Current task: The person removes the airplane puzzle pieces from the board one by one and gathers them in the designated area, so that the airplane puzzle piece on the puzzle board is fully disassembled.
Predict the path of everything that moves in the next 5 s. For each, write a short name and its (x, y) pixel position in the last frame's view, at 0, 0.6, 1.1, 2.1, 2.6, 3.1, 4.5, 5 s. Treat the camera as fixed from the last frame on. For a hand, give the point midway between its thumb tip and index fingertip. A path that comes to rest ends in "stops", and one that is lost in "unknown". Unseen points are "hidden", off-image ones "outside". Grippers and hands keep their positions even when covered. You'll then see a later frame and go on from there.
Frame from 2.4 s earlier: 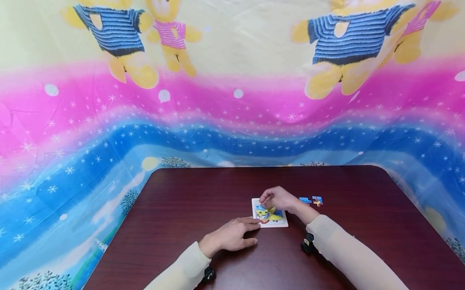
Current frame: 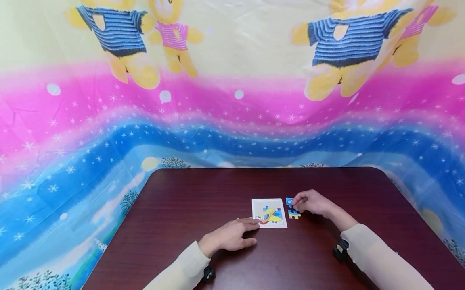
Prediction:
right hand: (298, 208) (290, 206) (281, 206) (270, 206) stops

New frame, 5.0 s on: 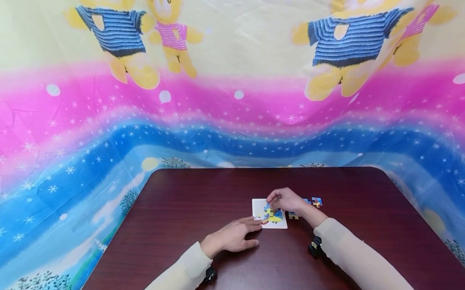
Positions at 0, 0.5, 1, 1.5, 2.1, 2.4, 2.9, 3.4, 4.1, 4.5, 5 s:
yellow puzzle piece (airplane body): (269, 211) (270, 211) (274, 211) (282, 211) (294, 211) (301, 212) (306, 213) (309, 215) stops
right hand: (271, 205) (273, 204) (277, 204) (286, 204) (298, 204) (304, 204) (309, 207) (310, 208) (306, 205) (297, 205) (288, 206)

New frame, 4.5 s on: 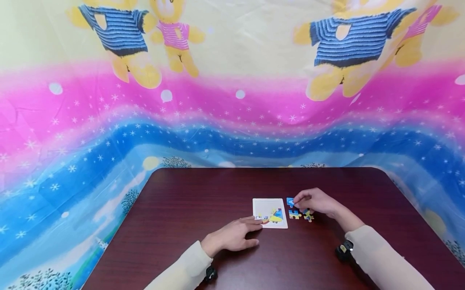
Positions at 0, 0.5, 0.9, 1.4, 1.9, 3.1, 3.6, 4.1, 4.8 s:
right hand: (297, 205) (289, 205) (283, 207) stops

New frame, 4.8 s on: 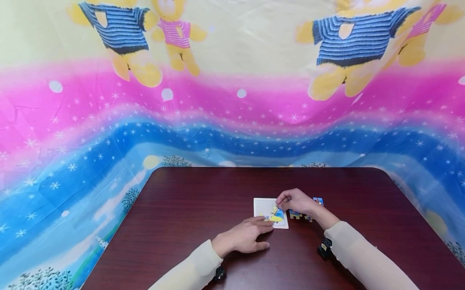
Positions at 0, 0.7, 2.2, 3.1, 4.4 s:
blue and yellow puzzle piece (airplane tail): (278, 212) (278, 212) (278, 212) (293, 209) (316, 211)
right hand: (280, 207) (280, 207) (281, 206) (297, 204) (320, 205)

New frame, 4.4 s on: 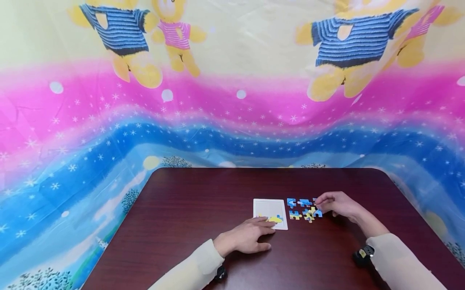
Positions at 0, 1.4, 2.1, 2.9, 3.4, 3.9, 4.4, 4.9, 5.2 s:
right hand: (319, 206) (325, 209) (317, 207) (306, 205) (297, 206) (289, 206) (283, 208) (277, 210) (273, 211)

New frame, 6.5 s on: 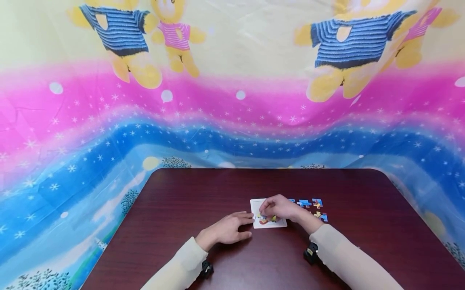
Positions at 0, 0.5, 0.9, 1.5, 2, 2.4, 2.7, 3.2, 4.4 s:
pale puzzle corner piece: (258, 220) (258, 220) (258, 220) (259, 220) (259, 220) (259, 220) (259, 220) (259, 220) (270, 219)
right hand: (264, 213) (264, 214) (264, 214) (264, 214) (263, 215) (263, 215) (264, 215) (263, 216) (273, 213)

